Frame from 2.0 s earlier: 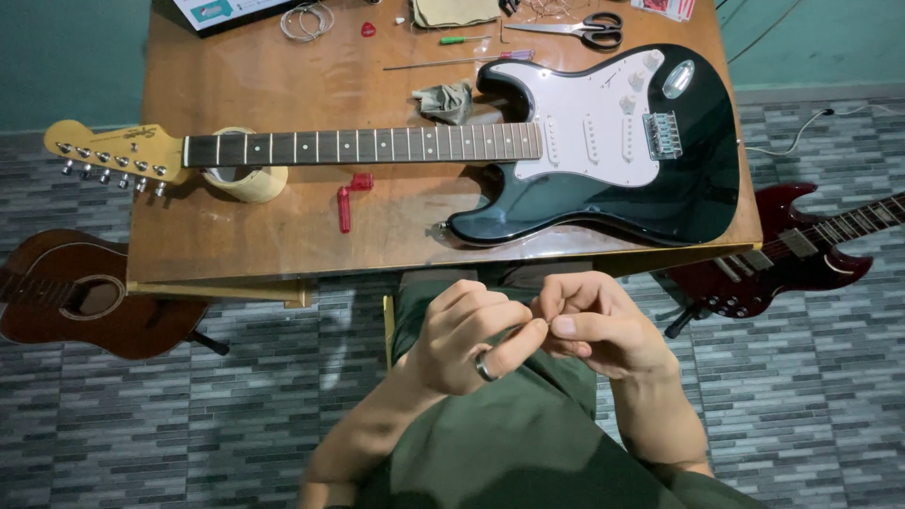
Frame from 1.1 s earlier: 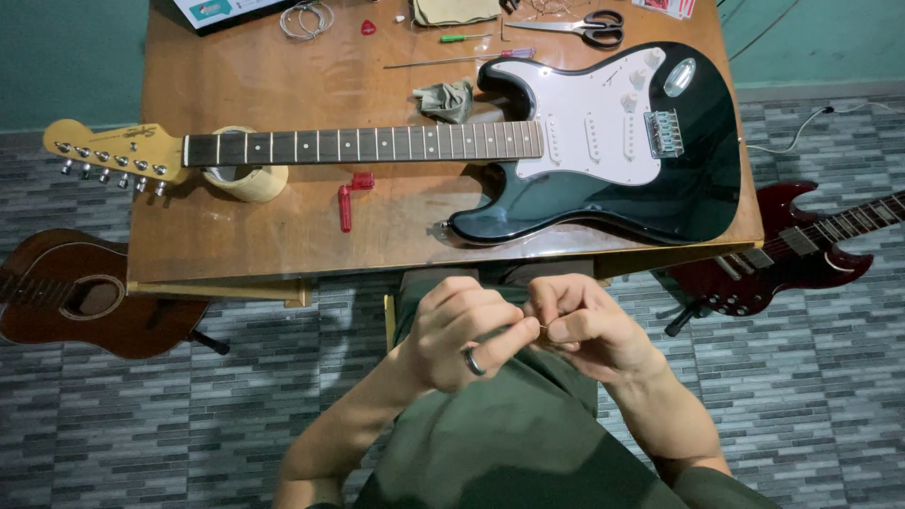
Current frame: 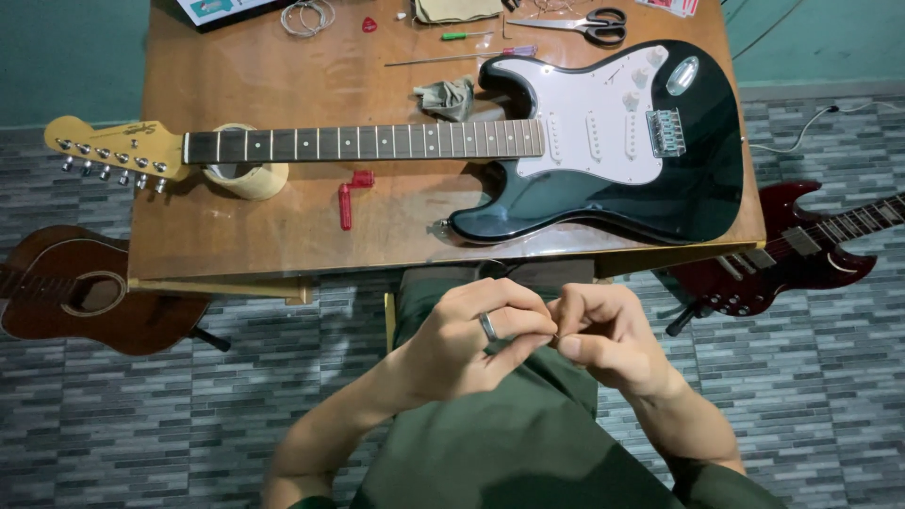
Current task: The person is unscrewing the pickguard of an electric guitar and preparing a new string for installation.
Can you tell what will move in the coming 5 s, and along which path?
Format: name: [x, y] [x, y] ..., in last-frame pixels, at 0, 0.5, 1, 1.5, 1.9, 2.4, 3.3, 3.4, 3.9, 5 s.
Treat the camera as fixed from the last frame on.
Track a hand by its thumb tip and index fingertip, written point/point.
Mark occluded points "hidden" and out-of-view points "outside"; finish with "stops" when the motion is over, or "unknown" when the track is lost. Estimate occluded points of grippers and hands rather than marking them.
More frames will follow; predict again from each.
thin metal guitar string: [554, 336] [534, 361] [527, 332] [522, 343] [517, 345] [525, 324] [517, 330] stops
left hand: [550, 325]/[555, 331] [531, 350]/[530, 360] [520, 325]/[529, 331] [517, 337]/[514, 351] [507, 343]/[511, 338] [521, 324]/[519, 322] [513, 329]/[518, 329] [513, 328]/[518, 329] [515, 329]/[520, 330] [512, 321]/[520, 325]
right hand: [556, 345]/[563, 352] [532, 363]/[543, 367] [527, 335]/[534, 340] [516, 348]/[530, 354] [520, 350]/[531, 360] [533, 328]/[537, 332] [518, 333]/[527, 342] [518, 334]/[527, 343] [520, 330]/[527, 336] [519, 327]/[521, 331]

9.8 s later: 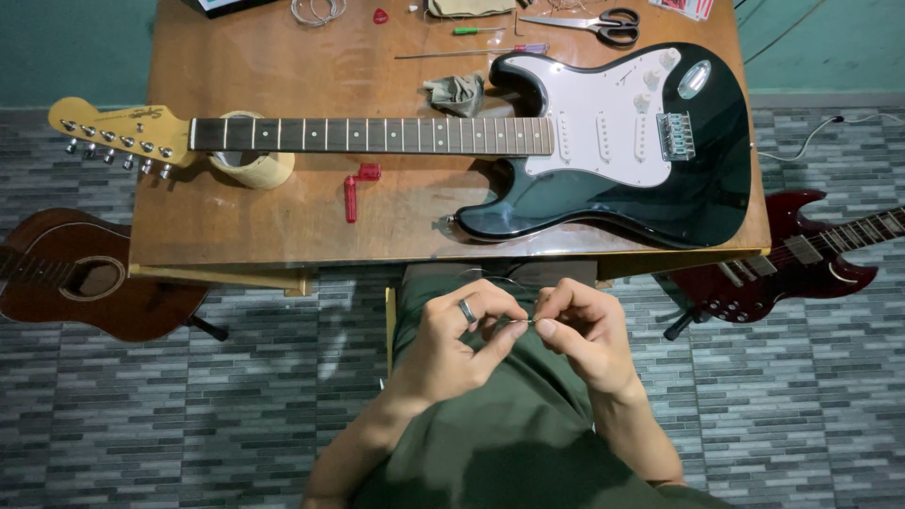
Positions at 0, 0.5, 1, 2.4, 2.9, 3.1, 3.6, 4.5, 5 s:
thin metal guitar string: [530, 321] [527, 325] [529, 335] [536, 311] [528, 312] [530, 309] [534, 308] [517, 325] [517, 357]
left hand: [523, 320]/[526, 321] [523, 325]/[527, 324] [526, 331]/[529, 340] [531, 321]/[536, 309] [525, 322]/[521, 309] [531, 320]/[527, 297] [531, 307]/[529, 302] [512, 322]/[508, 338] [511, 354]/[505, 358]
right hand: [535, 322]/[536, 328] [532, 328]/[535, 334] [525, 337]/[531, 343] [540, 312]/[540, 314] [540, 309]/[541, 313] [533, 309]/[538, 310] [537, 305]/[537, 310] [526, 331]/[519, 332] [528, 367]/[524, 364]

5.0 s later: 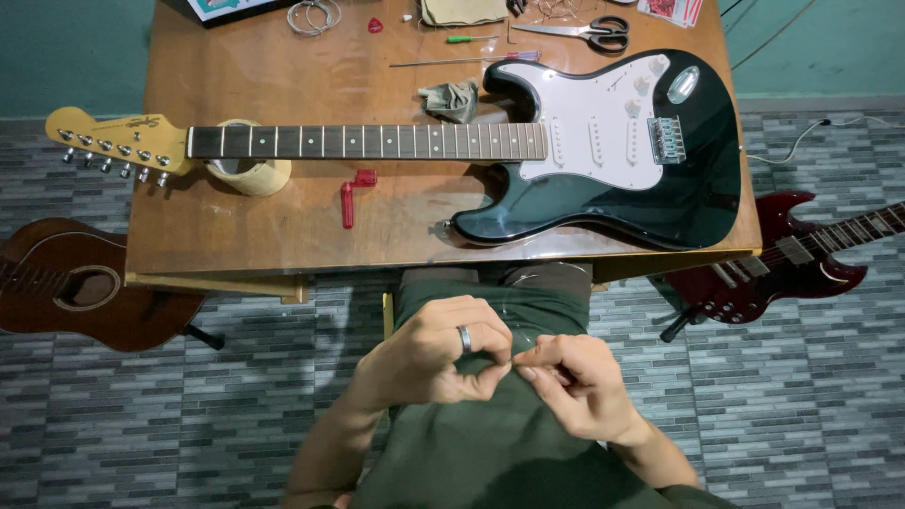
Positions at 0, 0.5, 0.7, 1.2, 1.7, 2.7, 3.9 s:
thin metal guitar string: [513, 361] [533, 341] [534, 333] [533, 326] [527, 334] [506, 381] [527, 360]
left hand: [507, 357]/[501, 362] [513, 364]/[502, 342] [529, 333]/[524, 329] [530, 328]/[523, 324] [524, 334]/[528, 328] [498, 379]/[504, 372] [519, 355]/[519, 354]
right hand: [524, 371]/[520, 368] [548, 348]/[548, 351] [542, 338]/[540, 338] [540, 338]/[540, 330] [538, 343]/[538, 343] [517, 375]/[529, 383] [534, 364]/[534, 355]

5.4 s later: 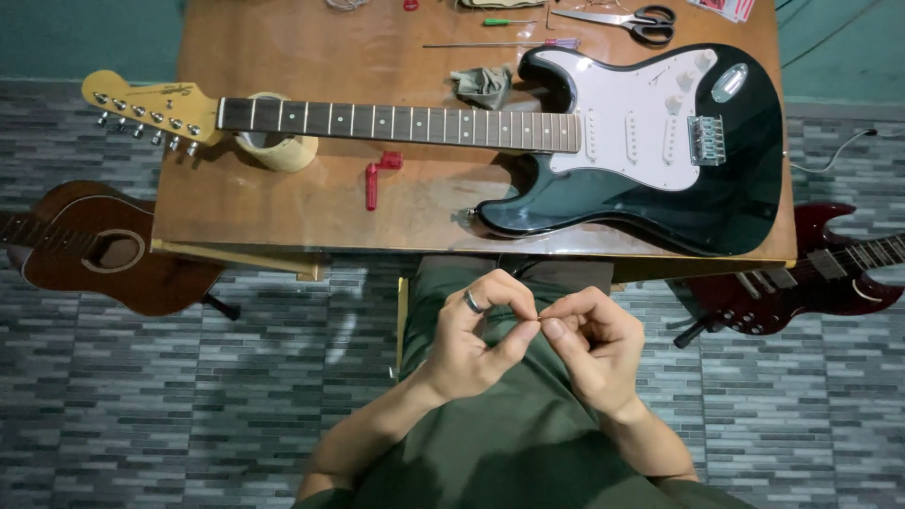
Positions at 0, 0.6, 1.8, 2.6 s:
thin metal guitar string: [540, 320] [545, 334] [513, 334] [584, 293]
left hand: [540, 319]/[536, 315] [542, 335]/[540, 327] [505, 333]/[506, 335] [576, 287]/[574, 286]
right hand: [549, 318]/[544, 310] [554, 337]/[554, 333] [525, 341]/[524, 336] [599, 294]/[594, 295]

